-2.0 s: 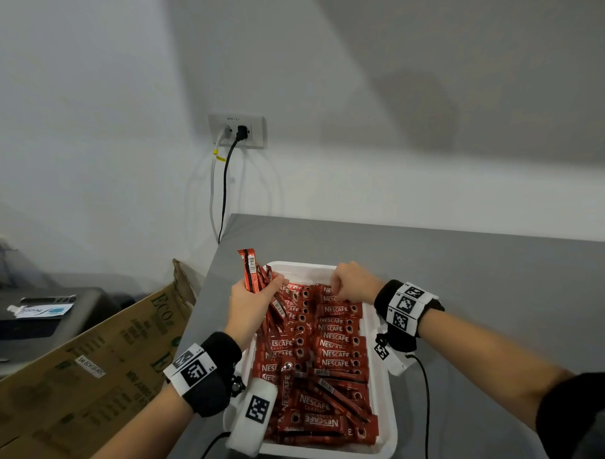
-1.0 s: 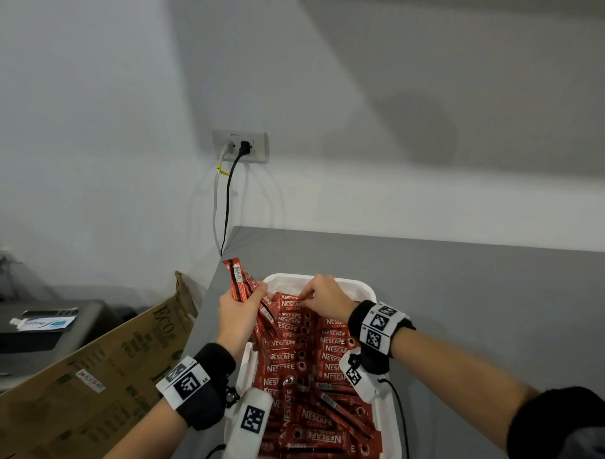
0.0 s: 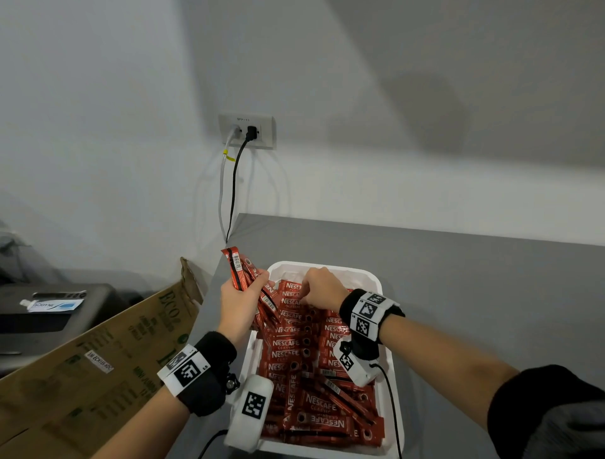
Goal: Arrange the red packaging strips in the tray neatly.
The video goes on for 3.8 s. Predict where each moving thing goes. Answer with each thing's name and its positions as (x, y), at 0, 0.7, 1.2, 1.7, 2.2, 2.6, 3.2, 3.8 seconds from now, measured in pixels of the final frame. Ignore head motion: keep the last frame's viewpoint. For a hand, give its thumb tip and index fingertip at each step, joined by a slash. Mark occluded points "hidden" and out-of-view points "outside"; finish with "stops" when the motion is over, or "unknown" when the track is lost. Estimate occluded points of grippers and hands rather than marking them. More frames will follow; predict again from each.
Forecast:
bunch of red Nescafe sachets: (252, 289) (272, 287) (278, 293) (290, 298) (293, 303) (283, 302) (286, 303) (288, 300)
red Nescafe sachet: hidden (290, 290) (313, 294) (329, 277) (345, 294) stops
left hand: (266, 271)/(267, 273) (286, 268)/(286, 276) (300, 280)/(296, 282) (317, 287)/(314, 281) (315, 293)/(316, 294) (303, 291)/(302, 295) (307, 293)/(308, 299) (318, 287)/(323, 283)
right hand: (301, 296)/(301, 295) (286, 293)/(293, 294) (322, 306)/(324, 316) (327, 276)/(331, 255) (339, 305)/(337, 302) (346, 317)/(344, 311) (350, 306)/(342, 308) (307, 280)/(306, 266)

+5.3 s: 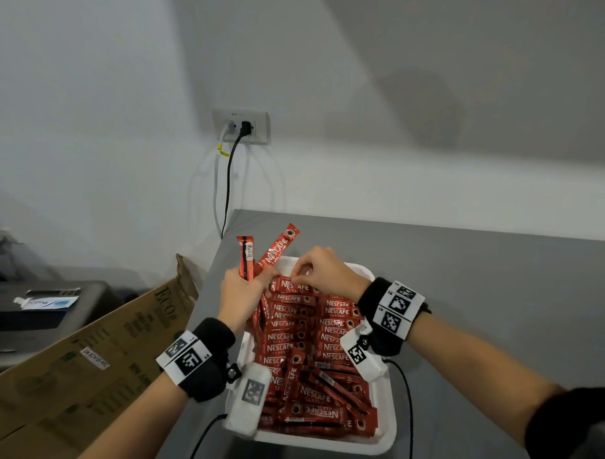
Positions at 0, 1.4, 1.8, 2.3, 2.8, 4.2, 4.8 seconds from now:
bunch of red Nescafe sachets: (251, 282) (254, 288) (258, 289) (259, 291) (263, 289) (249, 282) (243, 283)
red Nescafe sachet: (278, 247) (295, 276) (339, 288) stops
red Nescafe sachet: hidden hidden hidden hidden (281, 301) (295, 284) (293, 283)
left hand: (274, 267)/(273, 279) (276, 273)/(280, 284) (282, 279)/(284, 289) (283, 280)/(286, 288) (280, 265)/(289, 272) (274, 270)/(274, 269) (267, 271)/(268, 267)
right hand: (290, 280)/(290, 279) (307, 276)/(307, 273) (345, 309)/(345, 306) (351, 308)/(348, 306) (275, 303)/(283, 305) (298, 293)/(295, 292) (289, 306)/(289, 303)

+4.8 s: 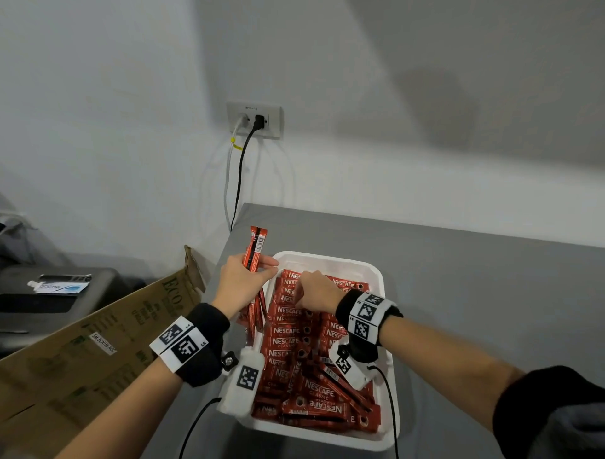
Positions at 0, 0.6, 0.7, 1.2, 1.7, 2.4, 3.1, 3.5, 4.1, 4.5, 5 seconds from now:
bunch of red Nescafe sachets: (252, 275) (269, 271) (268, 271) (273, 275) (279, 282) (267, 282) (271, 272) (261, 273) (257, 274) (253, 277) (244, 278)
red Nescafe sachet: hidden (289, 280) (298, 276) (311, 266) (328, 280) (346, 309) hidden hidden hidden hidden hidden
red Nescafe sachet: hidden hidden hidden hidden hidden hidden (290, 301) (292, 278) (307, 266) (297, 277) (293, 305)
left hand: (276, 265)/(277, 261) (282, 243)/(288, 255) (282, 243)/(288, 259) (303, 271)/(306, 263) (310, 278)/(317, 269) (292, 278)/(298, 271) (292, 254)/(295, 254) (267, 246)/(278, 259) (286, 254)/(289, 261) (278, 262)/(281, 271) (267, 261)/(267, 262)
right hand: (296, 301)/(295, 298) (283, 285)/(283, 277) (291, 278)/(295, 272) (315, 285)/(319, 275) (324, 279)/(321, 275) (344, 320)/(342, 318) (290, 294)/(285, 289) (288, 281)/(288, 291) (310, 263)/(303, 264) (305, 272)/(297, 275) (291, 315)/(289, 310)

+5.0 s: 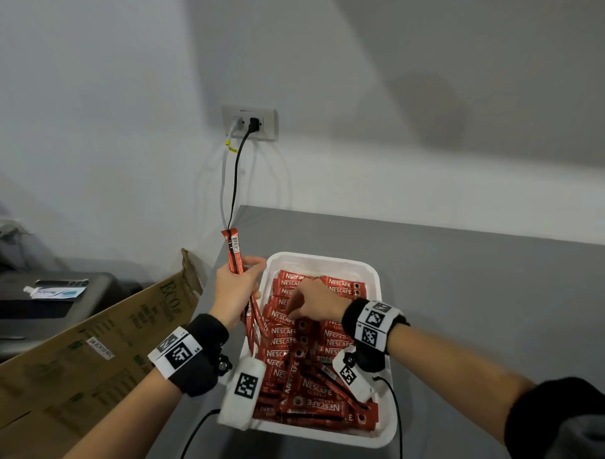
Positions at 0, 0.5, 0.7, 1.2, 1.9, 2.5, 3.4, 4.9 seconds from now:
bunch of red Nescafe sachets: (241, 278) (242, 278) (243, 279) (256, 268) (264, 280) (272, 288) (263, 278) (257, 278)
red Nescafe sachet: hidden hidden hidden (279, 301) (312, 267) (327, 264) (343, 317) hidden
left hand: (263, 262)/(264, 262) (265, 264)/(268, 263) (265, 264)/(268, 264) (269, 246)/(273, 255) (294, 272)/(295, 274) (305, 281)/(303, 281) (291, 275)/(294, 273) (286, 271)/(289, 269)
right hand: (288, 315)/(286, 310) (288, 317)/(286, 312) (286, 307)/(289, 303) (277, 298)/(272, 286) (317, 284)/(326, 250) (331, 269)/(331, 268) (338, 323)/(338, 324) (302, 387)/(307, 368)

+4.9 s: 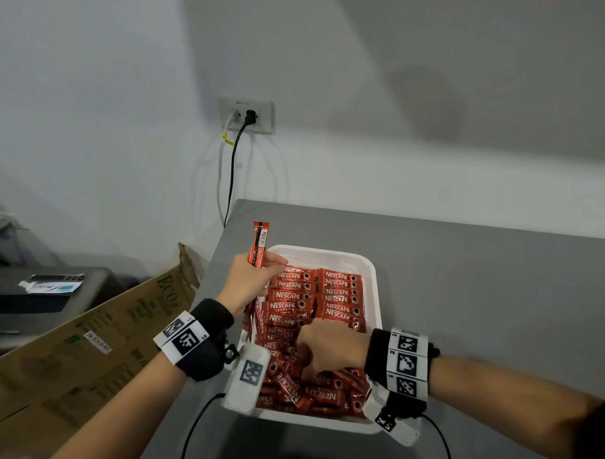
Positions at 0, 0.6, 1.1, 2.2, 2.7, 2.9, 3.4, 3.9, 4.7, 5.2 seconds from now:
red Nescafe sachet: (290, 390) (290, 390) (290, 390) (288, 385) (293, 308) (289, 312) (288, 296) (287, 294) hidden hidden
red Nescafe sachet: (330, 371) (335, 325) (340, 283) (340, 282) hidden hidden hidden hidden hidden hidden
right hand: (299, 376)/(304, 358) (321, 317)/(319, 312) (325, 290)/(321, 289) (289, 364)/(285, 349) (295, 318)/(298, 313) (284, 327)/(289, 323) (291, 307)/(295, 300) (288, 306)/(290, 302) (278, 323)/(286, 315) (308, 356)/(311, 345)

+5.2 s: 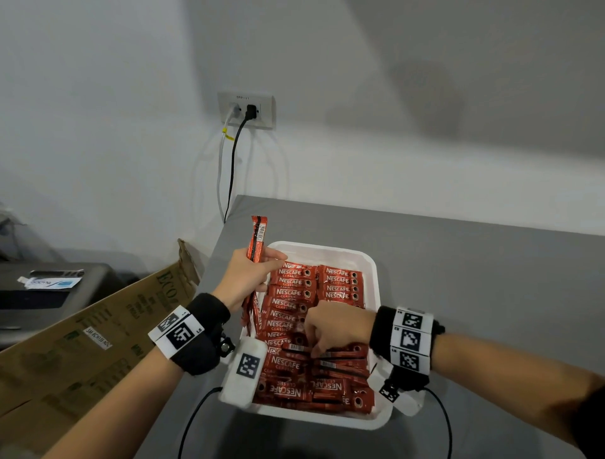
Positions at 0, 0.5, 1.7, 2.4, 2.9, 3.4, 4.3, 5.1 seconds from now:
bunch of red Nescafe sachets: (252, 264) (255, 268) (263, 270) (265, 269) (268, 271) stops
red Nescafe sachet: (289, 347) (288, 353) (302, 272) (286, 286) stops
red Nescafe sachet: hidden hidden (324, 324) (340, 338) hidden hidden hidden hidden
red Nescafe sachet: hidden hidden hidden (344, 358) (343, 362) (340, 361) (340, 365) (336, 314)
left hand: (283, 259)/(285, 259) (285, 265)/(288, 263) (291, 261)/(285, 270) (290, 268)/(284, 272) (294, 269)/(291, 272) stops
right hand: (309, 352)/(312, 341) (300, 356)/(301, 346) (308, 293)/(307, 286) (324, 326)/(324, 327) (331, 365)/(336, 356) (334, 348)/(335, 350) (323, 357)/(326, 347) (336, 315)/(332, 303)

